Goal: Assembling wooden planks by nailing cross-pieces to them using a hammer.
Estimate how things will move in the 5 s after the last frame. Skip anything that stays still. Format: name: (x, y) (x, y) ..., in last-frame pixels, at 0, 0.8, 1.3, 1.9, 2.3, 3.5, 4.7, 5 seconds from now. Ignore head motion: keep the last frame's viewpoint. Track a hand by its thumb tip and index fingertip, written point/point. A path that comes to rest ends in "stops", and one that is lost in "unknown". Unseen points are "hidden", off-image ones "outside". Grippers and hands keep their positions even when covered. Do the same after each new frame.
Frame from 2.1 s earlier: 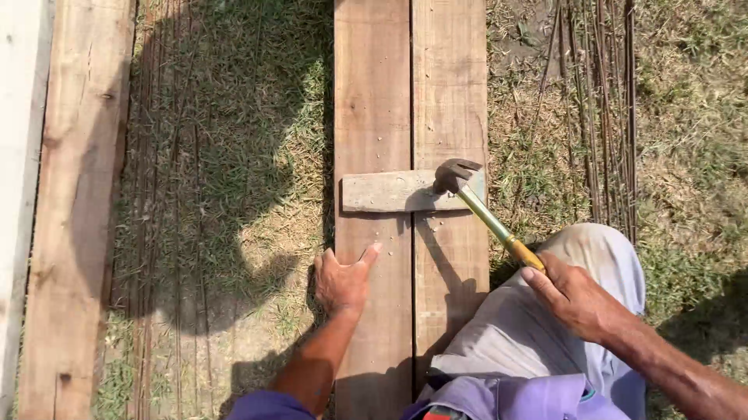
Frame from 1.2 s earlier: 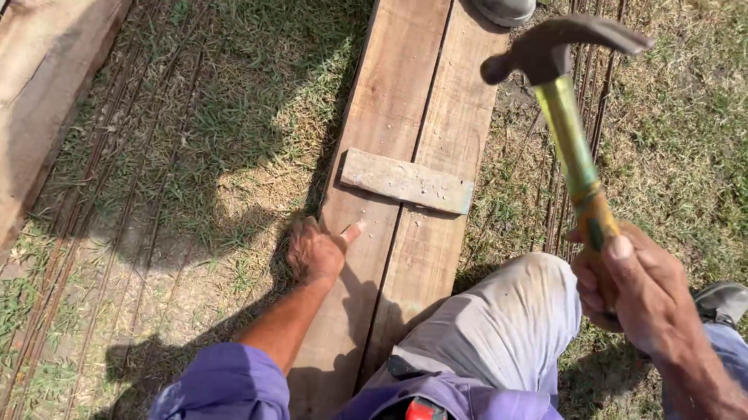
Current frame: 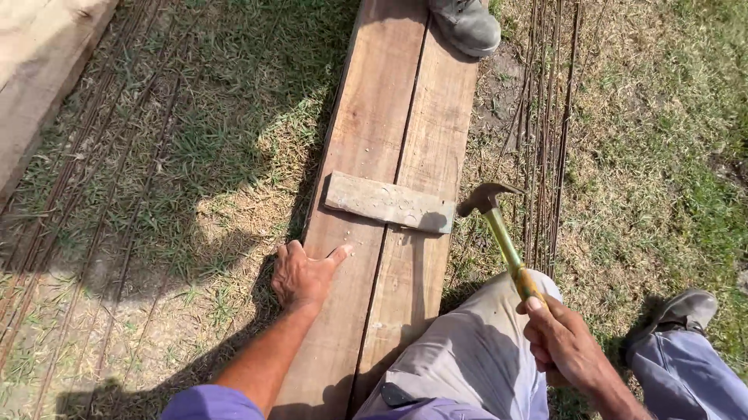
claw hammer with green and yellow handle: (506, 247) (470, 276) (472, 294) (468, 294) (491, 287) (495, 248) (482, 232) (678, 221)
single steel nail: hidden hidden (335, 191) (404, 186) (439, 184) stops
left hand: (343, 241)/(296, 248) (345, 238)/(297, 243) (326, 204)/(335, 196) (401, 179)/(403, 190) (439, 183)/(441, 178) (439, 187)/(441, 187) (381, 153)/(362, 157) (379, 152)/(360, 156)
right hand: (522, 293)/(515, 310) (501, 322)/(509, 347) (491, 342)/(498, 362) (485, 341)/(488, 357) (500, 339)/(490, 352) (486, 302)/(489, 320) (480, 285)/(476, 300) (641, 282)/(607, 276)

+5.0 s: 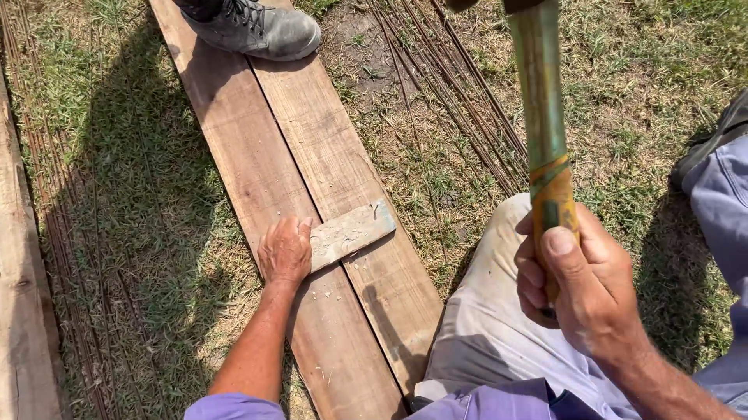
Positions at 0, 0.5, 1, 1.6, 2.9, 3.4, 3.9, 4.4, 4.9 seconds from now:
claw hammer with green and yellow handle: (546, 140) (468, 159) (440, 222) (431, 226) (416, 237) outside outside outside outside
left hand: (309, 222)/(300, 235) (310, 220)/(301, 234) (311, 227)/(303, 236) (313, 228)/(304, 235) (313, 223)/(300, 235) (321, 218)/(293, 211) (334, 224)/(295, 208) stops
right hand: (547, 238)/(527, 237) (506, 236)/(492, 248) (474, 275)/(474, 297) (467, 274)/(468, 298) (457, 296)/(477, 318) outside/(582, 2) (553, 5)/outside outside outside

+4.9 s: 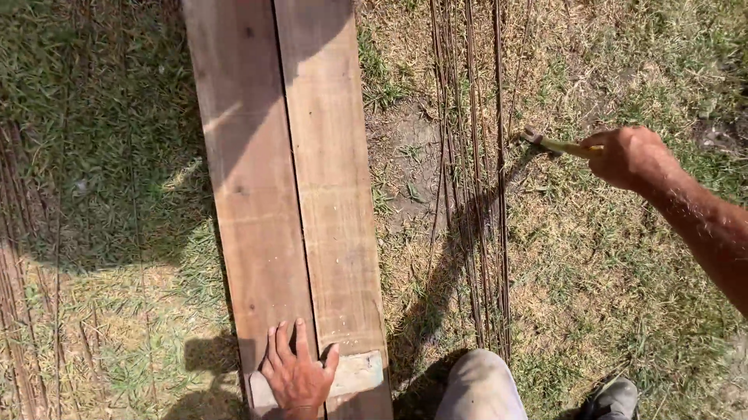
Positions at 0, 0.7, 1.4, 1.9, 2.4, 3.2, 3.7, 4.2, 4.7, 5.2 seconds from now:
claw hammer with green and yellow handle: (566, 147) (559, 149) (549, 164) (520, 188) stops
left hand: (333, 349)/(294, 322) (333, 347)/(300, 322) (321, 333)/(307, 315) unknown
right hand: (592, 157)/(572, 147) (584, 151)/(571, 147) (555, 205)/(550, 173) (384, 89)/(366, 132) (381, 9)/(355, 61) (376, 56)/(356, 101) (371, 66)/(358, 95) outside/(387, 9) outside outside

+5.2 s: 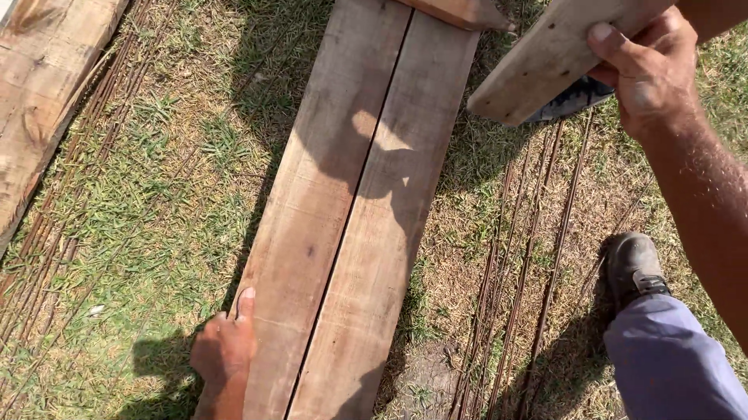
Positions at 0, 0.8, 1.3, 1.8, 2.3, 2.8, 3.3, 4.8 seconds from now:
short tan wooden cross-piece with nail holes: (561, 56) (309, 324) (312, 328) (301, 338) (315, 337) (313, 342) (321, 339) (305, 346)
small bunch of steel nails: hidden hidden hidden hidden (526, 152) (494, 260) (421, 408) hidden
left hand: (249, 291)/(229, 324) (204, 302)/(231, 325) (212, 305)/(238, 324) (230, 306)/(240, 333) (247, 306)/(228, 308) (246, 309)/(237, 334) (242, 308)/(239, 323) (313, 377)/(317, 390)
right hand: (593, 30)/(614, 6) (305, 322)/(302, 294) (333, 374)/(314, 312) (321, 384)/(304, 322) (555, 159)/(525, 133) (540, 179)/(527, 179) (444, 312)/(436, 347) (522, 339)/(514, 333)

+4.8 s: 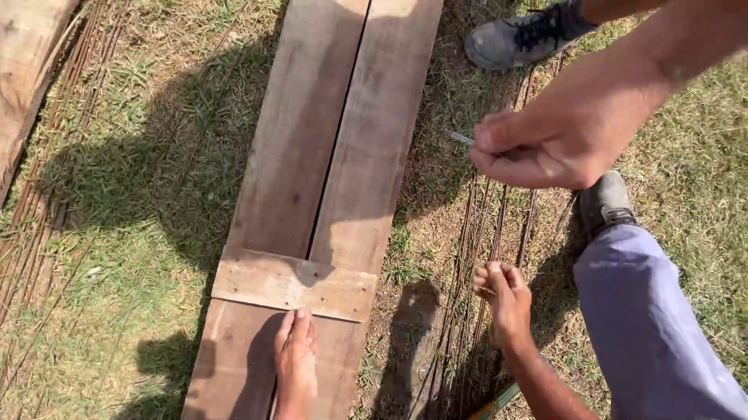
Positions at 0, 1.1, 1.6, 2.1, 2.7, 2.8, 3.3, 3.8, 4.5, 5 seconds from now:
claw hammer with green and yellow handle: (503, 399) (503, 399) (503, 399) (503, 399) (503, 399) (503, 399) (519, 399) (395, 316) (352, 307) (357, 317)
single steel nail: hidden hidden hidden hidden (282, 308) (267, 289) (273, 273) (278, 272) (284, 268) (288, 265)
left hand: (303, 311)/(307, 323) (356, 303)/(374, 304) (358, 305)/(368, 312) (378, 325)/(372, 328) (288, 299)/(293, 292) (272, 282)/(276, 276) (278, 268)/(276, 267) (280, 270)/(278, 266) (281, 276)/(285, 269) (282, 281)/(288, 264)
right hand: (496, 267)/(489, 264) (352, 328)/(358, 315) (367, 329)/(377, 318) (394, 297)/(390, 309) (449, 330)/(452, 340) (488, 368)/(494, 383) (506, 402)/(511, 409) (416, 387)/(430, 383) (376, 343)/(382, 352) (386, 349)/(388, 359)

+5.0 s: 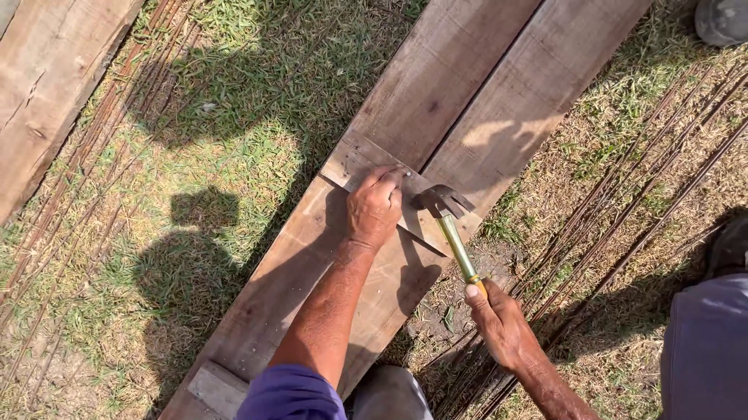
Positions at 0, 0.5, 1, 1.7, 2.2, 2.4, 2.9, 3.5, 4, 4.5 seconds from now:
claw hammer with green and yellow handle: (459, 251) (461, 253) (476, 244) (471, 226) (461, 227) (566, 375) (555, 315) (545, 305) (479, 304) (470, 225)
left hand: (394, 187)/(406, 172) (383, 128)/(341, 143) (385, 124)/(345, 140) (388, 131)/(344, 139) (391, 120)/(351, 131) (390, 124)/(347, 141) (388, 122)/(350, 136) (387, 124)/(352, 143) (385, 123)/(346, 144) (379, 126)/(314, 117)
right hand: (473, 292)/(465, 301) (474, 296)/(473, 312) (479, 294)/(468, 306) (502, 263)/(496, 275) (499, 263)/(493, 277) (704, 360)/(672, 302) (666, 316)/(603, 260) (647, 309)/(696, 310) (617, 304)/(548, 269) (542, 264)/(502, 270)

